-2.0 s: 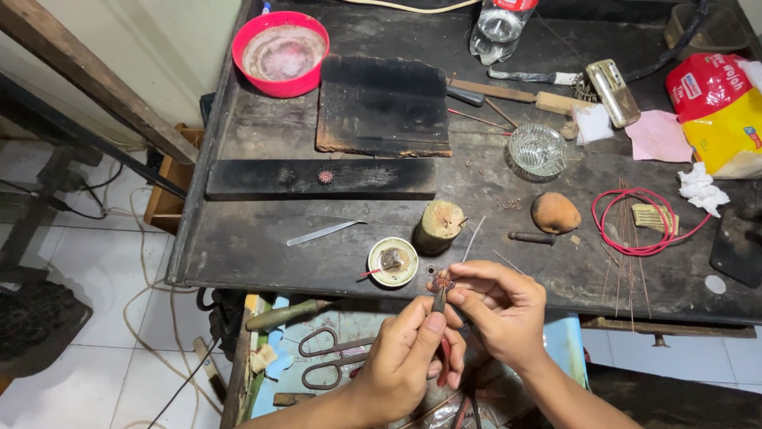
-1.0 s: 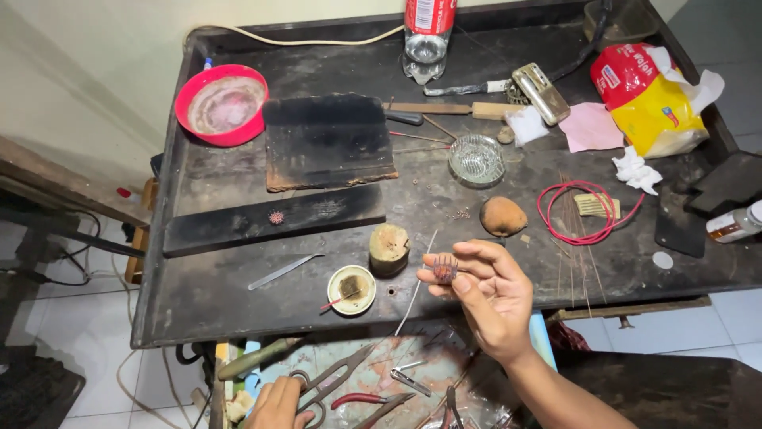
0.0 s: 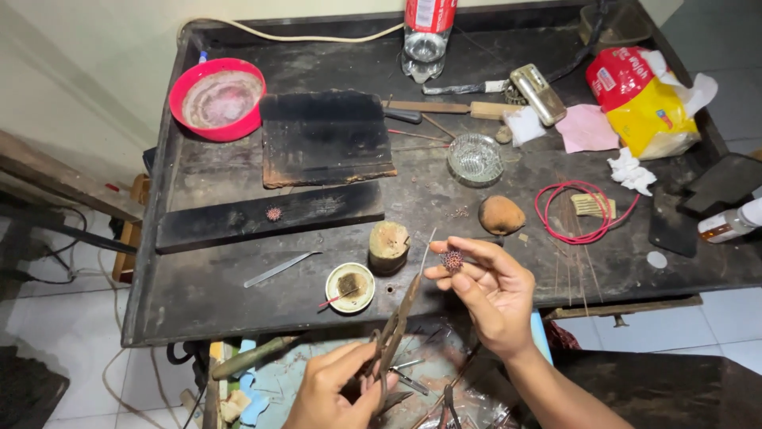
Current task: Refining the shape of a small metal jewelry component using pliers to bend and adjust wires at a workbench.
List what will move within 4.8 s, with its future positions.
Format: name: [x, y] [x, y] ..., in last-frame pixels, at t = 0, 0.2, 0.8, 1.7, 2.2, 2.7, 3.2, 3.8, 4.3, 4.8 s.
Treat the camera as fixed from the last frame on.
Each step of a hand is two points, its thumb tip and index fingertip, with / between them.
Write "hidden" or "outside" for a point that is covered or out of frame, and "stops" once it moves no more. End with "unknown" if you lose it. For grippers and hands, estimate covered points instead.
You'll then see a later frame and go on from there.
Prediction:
small copper wire jewelry piece: [452, 260] [442, 259] [434, 263] [434, 270] [435, 273] [437, 271] [440, 276] [460, 294] stops
rusty metal shears: [394, 330] [393, 329] [387, 335] [388, 340] [391, 345] [391, 344] [397, 351] [435, 358] stops
left hand: [393, 374]/[383, 372] [391, 371]/[379, 380] [393, 369]/[384, 374] [390, 367]/[391, 369] [396, 374]/[396, 371] [397, 376]/[399, 371] [402, 377]/[400, 381] [416, 391]/[410, 396] [419, 392]/[427, 381] [421, 397]/[422, 386]
right hand: [454, 278]/[453, 242] [440, 274]/[448, 246] [431, 280]/[436, 254] [430, 281]/[437, 261] [432, 283]/[437, 266] [436, 282]/[440, 264] [437, 289]/[442, 270] [458, 303]/[463, 287] stops

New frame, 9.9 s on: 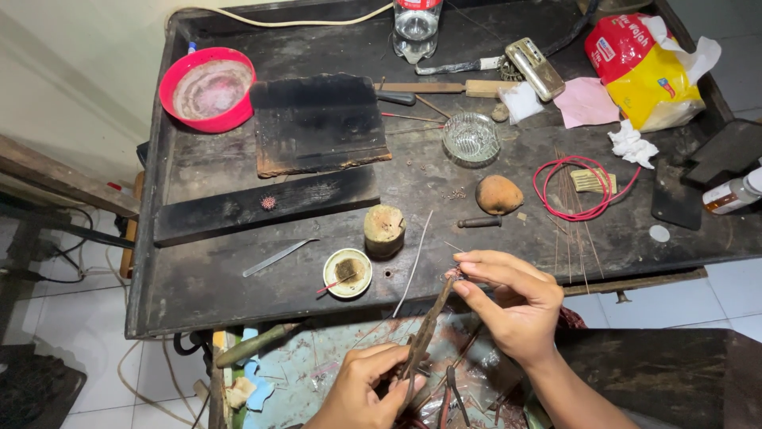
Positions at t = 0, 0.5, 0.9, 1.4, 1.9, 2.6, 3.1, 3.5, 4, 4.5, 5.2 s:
small copper wire jewelry piece: [457, 275] [457, 275] [462, 272] [458, 275] [458, 273] [456, 275] [457, 276] [463, 272] [459, 276] [459, 276] [476, 270]
left hand: [420, 376]/[423, 366] [416, 375]/[420, 370] [421, 373]/[419, 367] [420, 376]/[424, 364] [418, 374]/[423, 370] [423, 377]/[423, 366] [419, 375]/[423, 363] [417, 372]/[416, 365] [416, 376]/[414, 375] [418, 376]/[412, 375] [407, 373]/[388, 382]
right hand: [456, 282]/[463, 270] [456, 281]/[463, 269] [459, 280]/[468, 264] [456, 281]/[464, 271] [457, 282]/[466, 269] [457, 283]/[464, 271] [457, 282]/[465, 272] [461, 283]/[473, 267] [456, 286]/[465, 270] [456, 287]/[466, 273] [469, 283]/[494, 273]

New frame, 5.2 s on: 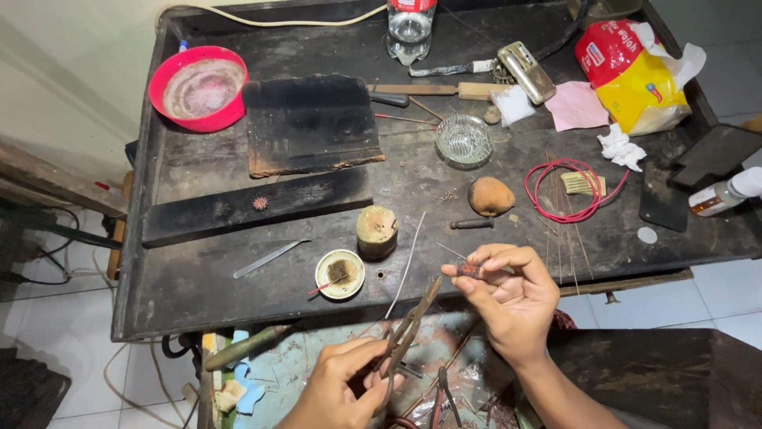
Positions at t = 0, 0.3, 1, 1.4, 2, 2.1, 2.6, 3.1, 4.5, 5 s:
small copper wire jewelry piece: [468, 271] [466, 272] [450, 275] stops
left hand: [399, 374]/[380, 383] [389, 373]/[370, 378] [394, 371]/[371, 381] [393, 370]/[369, 381] [394, 373]/[379, 381] [396, 373]/[373, 384] [397, 370]/[398, 371] [404, 374]/[404, 367] [407, 375]/[415, 358] [407, 375]/[413, 365]
right hand: [461, 283]/[486, 273] [458, 283]/[486, 270] [446, 287]/[454, 269] stops

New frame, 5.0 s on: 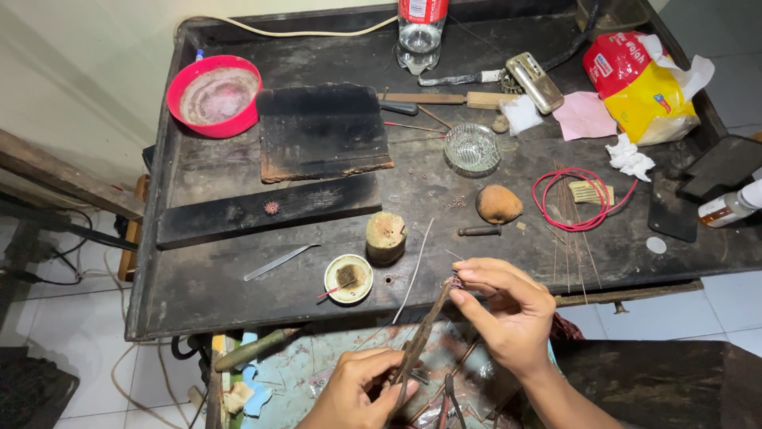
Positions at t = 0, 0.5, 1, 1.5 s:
left hand: [415, 380]/[421, 371] [414, 379]/[418, 373] [411, 377]/[409, 369] [399, 375]/[394, 376]
right hand: [455, 292]/[463, 279] [454, 292]/[462, 279] [460, 292]/[481, 281] [462, 289]/[480, 271]

